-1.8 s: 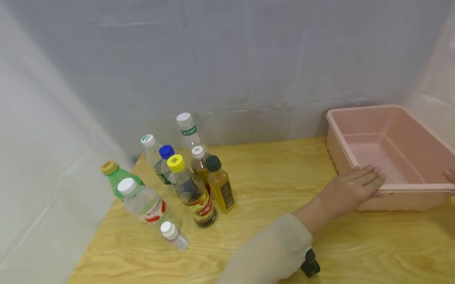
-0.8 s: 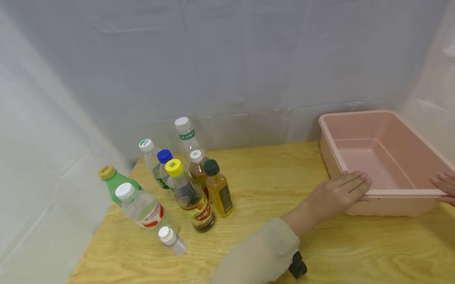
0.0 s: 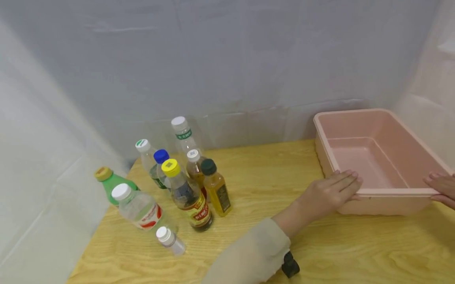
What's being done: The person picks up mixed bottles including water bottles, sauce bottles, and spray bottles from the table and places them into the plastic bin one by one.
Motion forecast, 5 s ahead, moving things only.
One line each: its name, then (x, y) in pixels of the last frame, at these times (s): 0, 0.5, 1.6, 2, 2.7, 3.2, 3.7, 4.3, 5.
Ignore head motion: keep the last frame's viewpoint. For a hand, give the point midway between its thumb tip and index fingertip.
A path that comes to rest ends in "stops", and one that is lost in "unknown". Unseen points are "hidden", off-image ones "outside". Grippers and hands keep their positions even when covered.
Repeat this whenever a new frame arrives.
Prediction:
pink plastic bin: (374, 162) (367, 161) (352, 163) (346, 164) (337, 165) (331, 165) (323, 166) (312, 167) (300, 170)
left hand: (351, 186) (345, 188) (329, 192) (324, 194) (316, 195) (311, 196) (302, 198) (291, 201) (274, 206)
right hand: (419, 187) (411, 186) (395, 187) (390, 190) (382, 190) (374, 191) (364, 192) (350, 198) (336, 203)

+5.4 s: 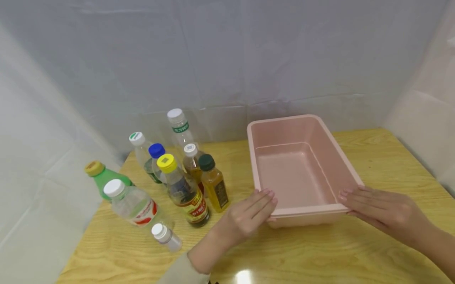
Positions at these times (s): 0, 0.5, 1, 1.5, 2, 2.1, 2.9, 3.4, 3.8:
pink plastic bin: (299, 170) (297, 173) (290, 175) (283, 178) stops
left hand: (269, 206) (264, 209) (255, 215) (247, 220) (245, 223) (245, 223) (239, 224) (223, 227) (208, 226)
right hand: (336, 203) (336, 207) (329, 210) (324, 216) (320, 219) stops

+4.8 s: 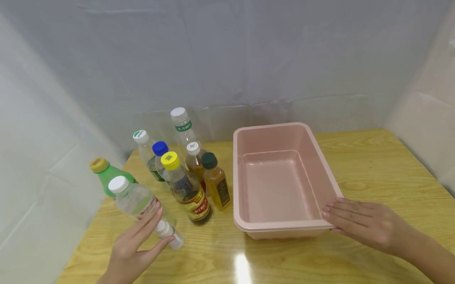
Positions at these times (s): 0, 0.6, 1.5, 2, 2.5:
small white-capped bottle: (170, 234) (170, 234) (174, 235) (179, 234) hidden

